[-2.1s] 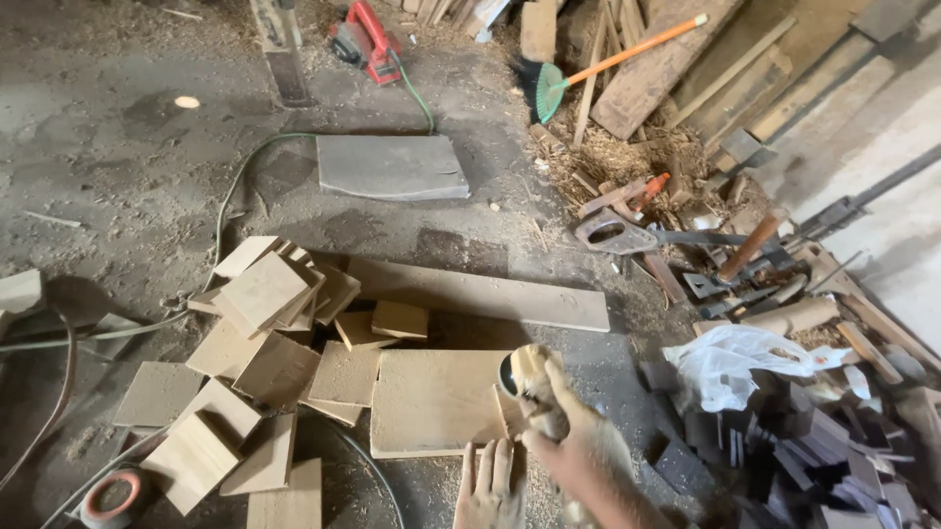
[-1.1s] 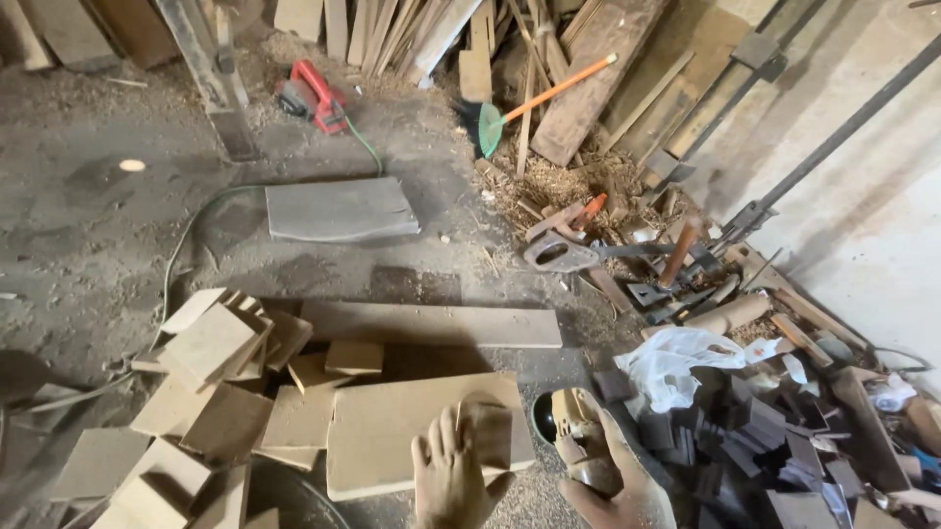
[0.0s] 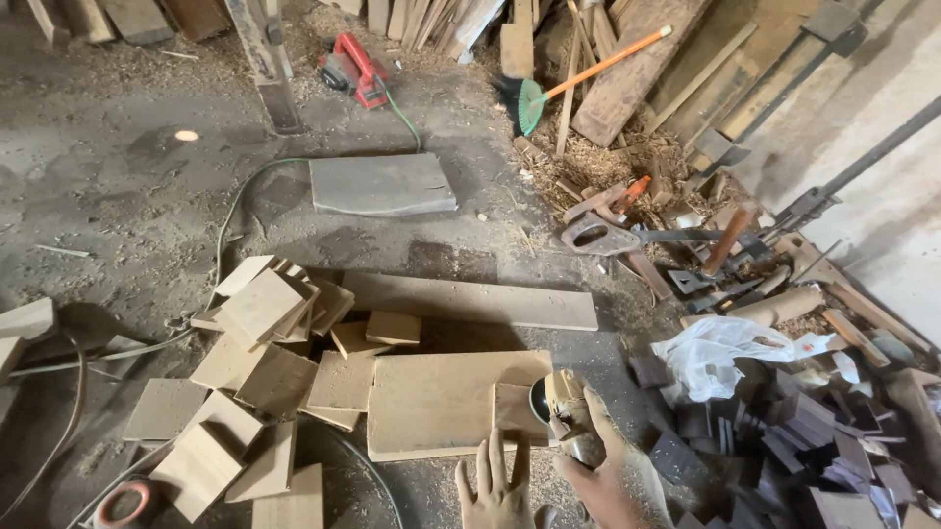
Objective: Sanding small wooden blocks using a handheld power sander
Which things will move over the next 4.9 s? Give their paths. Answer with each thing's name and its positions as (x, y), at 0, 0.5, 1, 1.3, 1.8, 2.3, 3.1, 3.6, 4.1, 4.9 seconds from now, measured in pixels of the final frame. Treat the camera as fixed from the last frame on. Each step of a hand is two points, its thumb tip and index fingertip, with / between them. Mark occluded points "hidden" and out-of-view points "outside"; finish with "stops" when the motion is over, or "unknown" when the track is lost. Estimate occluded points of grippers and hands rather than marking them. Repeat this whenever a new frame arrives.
yellow handheld power sander: (568, 413) (522, 409) (547, 408) (516, 394) (597, 429) (641, 447) (646, 447) (591, 403) (555, 392) (540, 388)
small square wooden block: (518, 413) (511, 420) (519, 418) (509, 419) (521, 414) (528, 419) (534, 403) (520, 396) stops
left hand: (547, 507)/(524, 435) (538, 498)/(523, 454) (546, 514)/(526, 447) (543, 512)/(521, 454) (534, 498)/(523, 435) (523, 440)/(518, 418) (507, 401)/(518, 381) (548, 477)/(526, 417) (546, 497)/(523, 424) (535, 494)/(521, 432)
right hand: (560, 462)/(592, 391) (522, 461)/(542, 385) (539, 452)/(570, 384) (517, 441)/(542, 368) (585, 481)/(622, 406) (627, 506)/(660, 425) (632, 510)/(656, 418) (583, 454)/(617, 381) (556, 440)/(577, 368) (539, 434)/(561, 360)

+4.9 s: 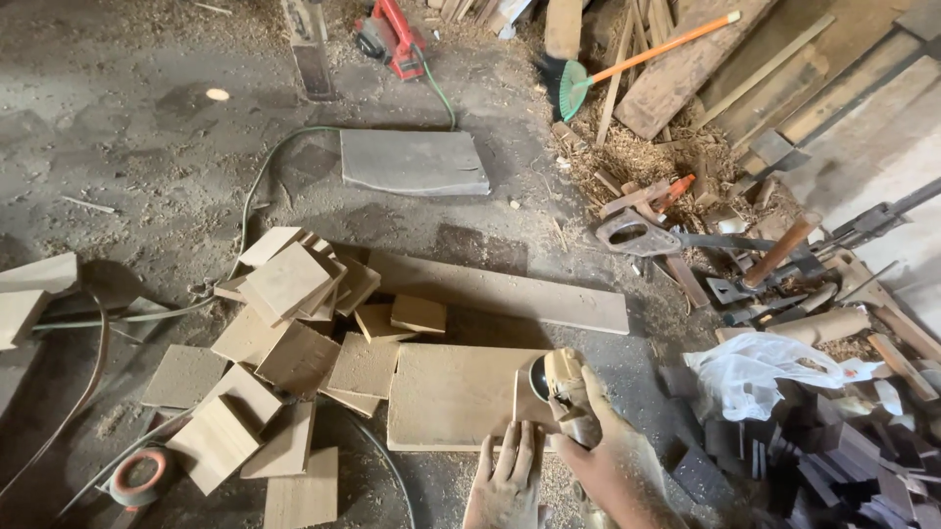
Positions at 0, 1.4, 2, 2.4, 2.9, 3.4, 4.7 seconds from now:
yellow handheld power sander: (568, 394) (545, 386) (643, 424) (681, 457) (661, 452) (598, 405) (556, 394)
small square wooden block: (535, 400) (526, 409) (533, 398) (537, 408) (548, 420) (546, 403) (531, 408)
left hand: (547, 498)/(539, 434) (545, 500)/(535, 437) (546, 483)/(533, 425) (537, 424)/(505, 387) (565, 453)/(529, 405) (568, 507)/(552, 436) (562, 512)/(540, 444)
right hand: (563, 443)/(592, 366) (545, 434)/(570, 360) (628, 473)/(670, 396) (660, 514)/(701, 426) (646, 510)/(675, 419) (594, 458)/(628, 384) (554, 439)/(583, 363)

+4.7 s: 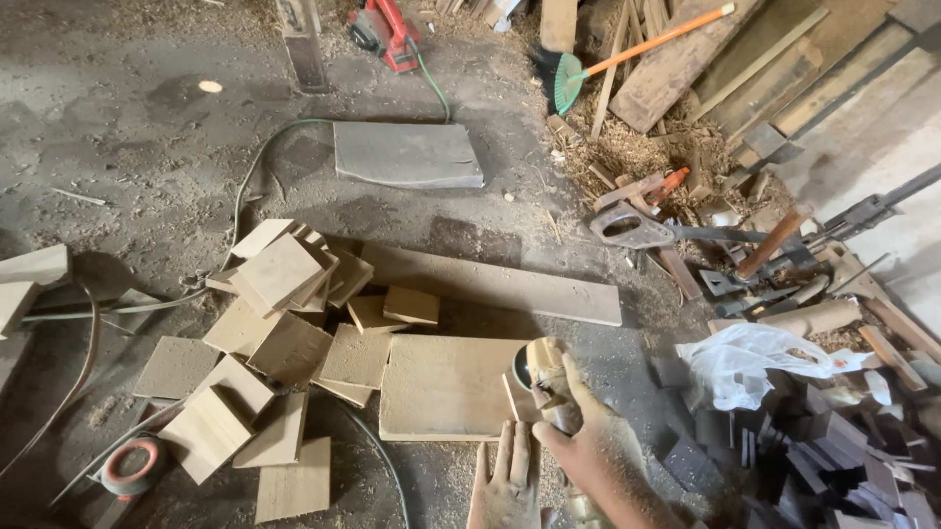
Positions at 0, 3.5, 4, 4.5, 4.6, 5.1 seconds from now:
yellow handheld power sander: (548, 382) hidden hidden (677, 407) (672, 401) (605, 395)
small square wooden block: (523, 397) (287, 261) stops
small square wooden block with dark grain: hidden (463, 353) (504, 368) (529, 391) (526, 388) (530, 397)
left hand: (555, 500)/(533, 433) (463, 375)/(476, 365) (497, 386)/(498, 370) (517, 405)/(511, 400) (518, 402)/(508, 390) (529, 410)/(525, 402)

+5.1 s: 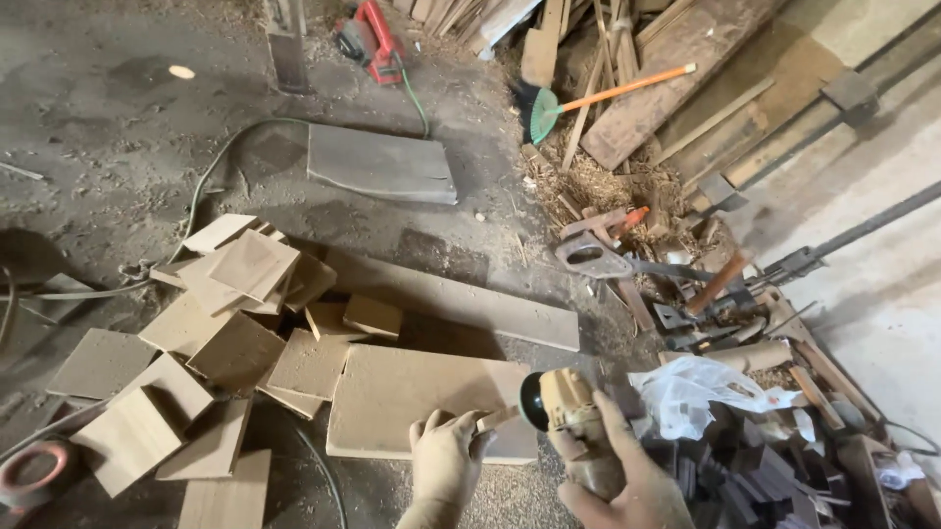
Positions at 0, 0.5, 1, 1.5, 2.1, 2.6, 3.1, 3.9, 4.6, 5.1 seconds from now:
yellow handheld power sander: (573, 423) (539, 429) (538, 428) (581, 410) (531, 427) (565, 417) (541, 423) (597, 414) (631, 433) (619, 442)
small square wooden block with dark grain: (496, 422) (486, 427) (486, 427) (504, 416) (484, 428) (498, 418) (488, 424) (502, 419) (492, 410) (482, 407)
left hand: (494, 435)/(490, 426) (494, 432)/(485, 422) (487, 430)/(486, 421) (491, 433)/(483, 424) (488, 430)/(485, 427) (488, 431)/(481, 425) (488, 431)/(485, 425) (491, 437)/(482, 430) (487, 430)/(491, 422) (470, 425)/(482, 405)
right hand: (570, 496)/(598, 398) (550, 501)/(554, 398) (550, 500)/(556, 395) (580, 471)/(604, 375) (541, 503)/(548, 400) (566, 478)/(587, 376) (547, 486)/(567, 387) (588, 470)/(625, 378) (614, 495)/(660, 406) (605, 511)/(644, 418)

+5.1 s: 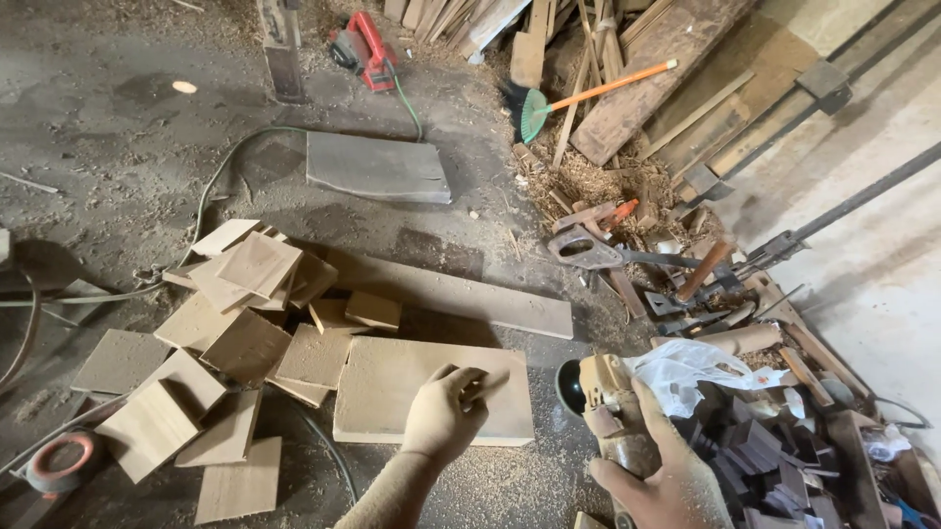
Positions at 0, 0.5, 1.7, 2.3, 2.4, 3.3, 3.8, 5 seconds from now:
yellow handheld power sander: (613, 410) (568, 404) (592, 393) (567, 403) (568, 402) (526, 401) (600, 389) (557, 389)
small square wooden block with dark grain: (485, 385) (496, 398) (503, 400) (499, 405) (500, 406) (487, 414) (507, 402) (501, 399)
left hand: (474, 401)/(485, 383) (490, 413)/(487, 402) (490, 417)/(486, 408) (493, 420)/(489, 414) (492, 420)/(492, 412) (487, 416)/(490, 413) (493, 422)/(486, 415) (494, 407)/(487, 408)
right hand: (599, 473)/(636, 388) (566, 467)/(592, 372) (587, 451)/(615, 363) (569, 465)/(587, 375) (569, 464)/(589, 372) (526, 457)/(551, 365) (591, 445)/(624, 363) (556, 448)/(580, 366)

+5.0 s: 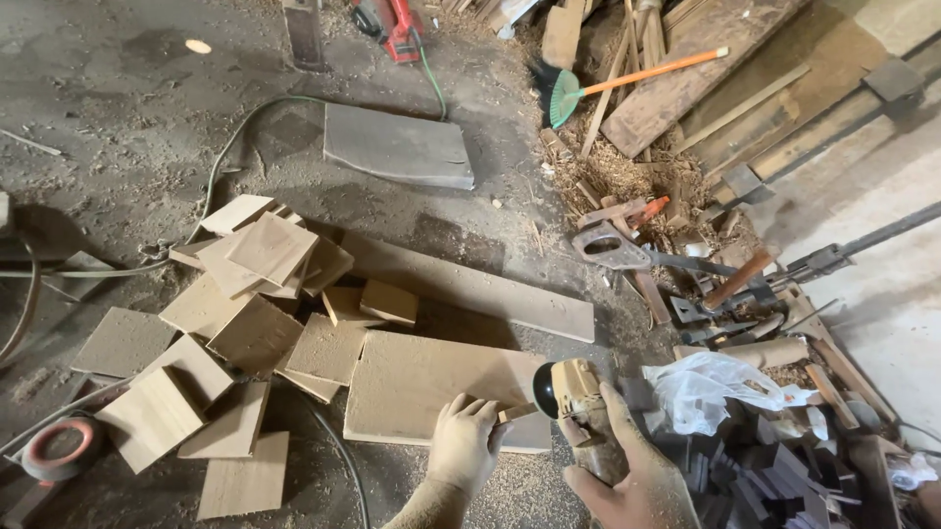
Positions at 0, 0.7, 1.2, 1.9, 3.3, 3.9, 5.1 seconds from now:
yellow handheld power sander: (582, 414) (569, 420) (567, 417) (582, 412) (547, 423) (654, 415) (673, 451)
small square wooden block with dark grain: (516, 413) (511, 416) (510, 414) (517, 413) (500, 417) (515, 395) (520, 389)
left hand: (509, 422)/(500, 422) (511, 420)/(500, 422) (508, 420)/(500, 420) (503, 421)/(498, 418) (504, 418)/(497, 413) (504, 416)/(514, 422) (510, 408)/(520, 397)
right hand: (579, 479)/(608, 391) (567, 481)/(595, 385) (569, 481)/(594, 380) (580, 479)/(604, 384) (549, 494)/(573, 396) (635, 479)/(686, 390) (654, 513)/(699, 418)

